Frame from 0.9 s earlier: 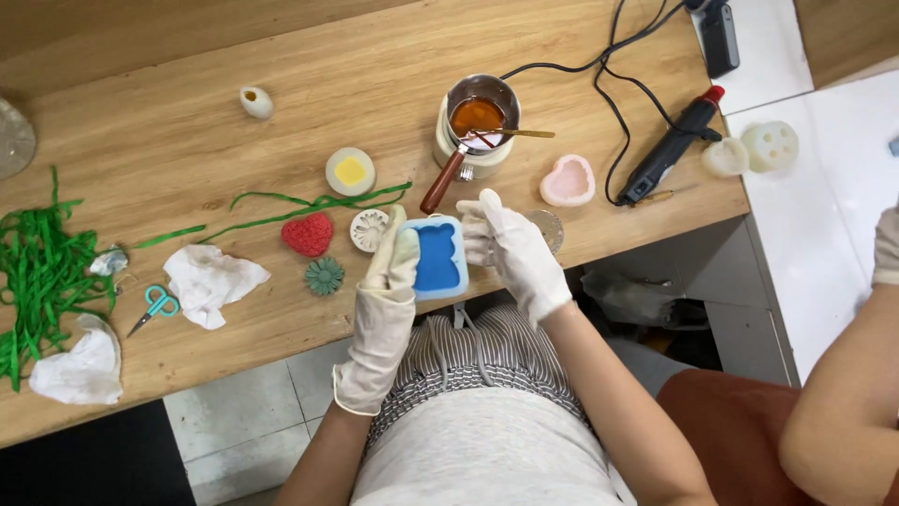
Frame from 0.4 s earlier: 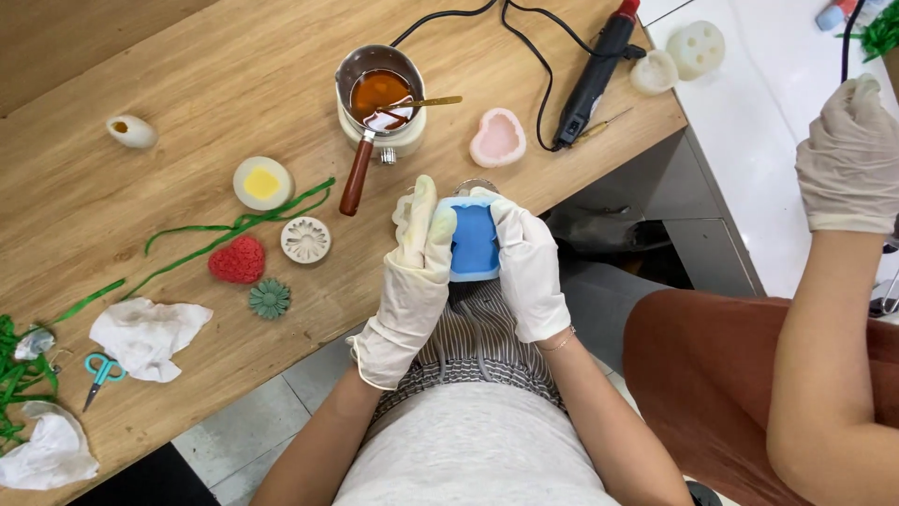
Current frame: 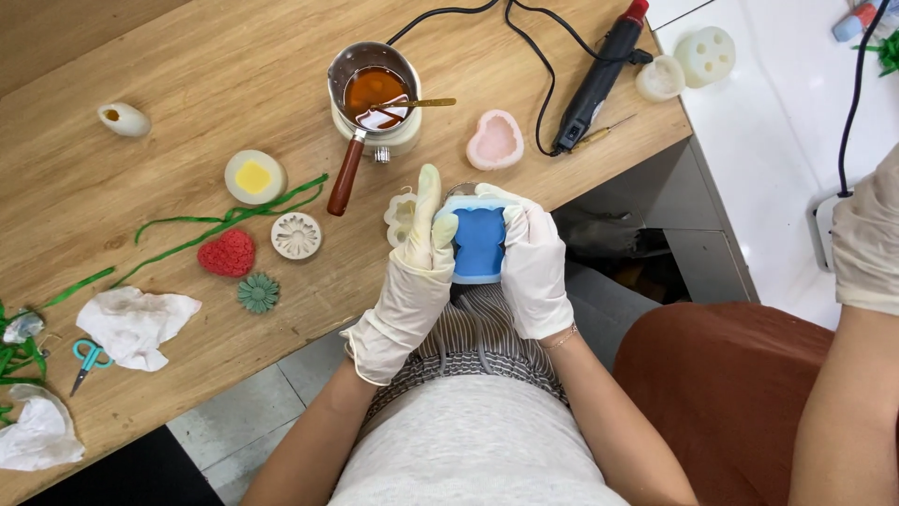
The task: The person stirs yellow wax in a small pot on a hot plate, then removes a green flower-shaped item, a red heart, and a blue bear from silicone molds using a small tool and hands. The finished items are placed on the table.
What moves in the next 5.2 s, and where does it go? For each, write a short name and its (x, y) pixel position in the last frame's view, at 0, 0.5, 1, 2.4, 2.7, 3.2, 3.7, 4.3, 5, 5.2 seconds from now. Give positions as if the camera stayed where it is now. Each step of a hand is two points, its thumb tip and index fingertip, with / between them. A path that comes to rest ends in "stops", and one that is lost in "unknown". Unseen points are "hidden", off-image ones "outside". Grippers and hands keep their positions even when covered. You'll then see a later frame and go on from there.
pale blue silicone bear mold: (476, 239) (481, 219) (469, 210) (481, 197) (489, 197) (497, 199) (502, 192) (519, 205) (519, 204) (514, 193)
blue wax bear: (478, 242) (485, 219) (472, 211) (481, 194) (492, 196) (497, 198) (503, 195) (521, 205) (506, 229) (507, 229)
left hand: (451, 223)/(425, 176) (459, 208)/(423, 156) (444, 214)/(418, 162) (450, 198)/(459, 168) (460, 195)/(438, 154) (455, 190)/(446, 174) (488, 201)/(489, 197) (483, 208)/(454, 173) (482, 217)/(478, 164) (487, 204)/(482, 144)
right hand: (511, 203)/(492, 191) (504, 182)/(484, 170) (495, 178)/(481, 158) (516, 211)/(494, 180) (522, 206)/(501, 178) (519, 203)/(510, 181) (528, 223)/(524, 179) (537, 228)/(518, 198) (537, 230)/(513, 182) (538, 237)/(519, 175)

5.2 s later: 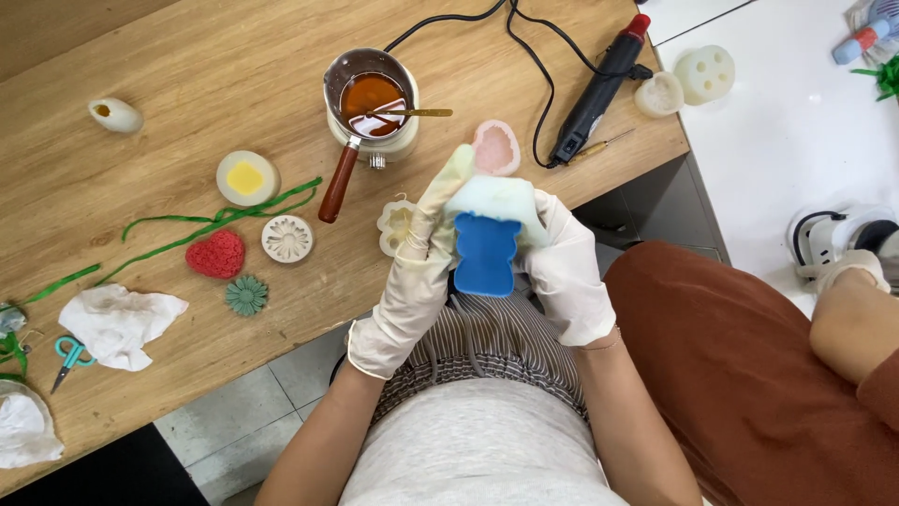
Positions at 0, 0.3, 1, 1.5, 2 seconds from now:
pale blue silicone bear mold: (493, 218) (491, 198) (501, 183) (517, 200) (502, 202)
blue wax bear: (485, 253) (481, 224) (473, 212) (475, 236) (471, 234)
left hand: (463, 229)/(460, 171) (445, 220)/(470, 190) (440, 195)/(466, 157) (516, 282)/(457, 165) (495, 265)/(449, 195)
right hand: (517, 262)/(502, 199) (510, 237)/(507, 176) (498, 232)/(529, 174) (507, 231)/(531, 147) (508, 215)/(515, 187)

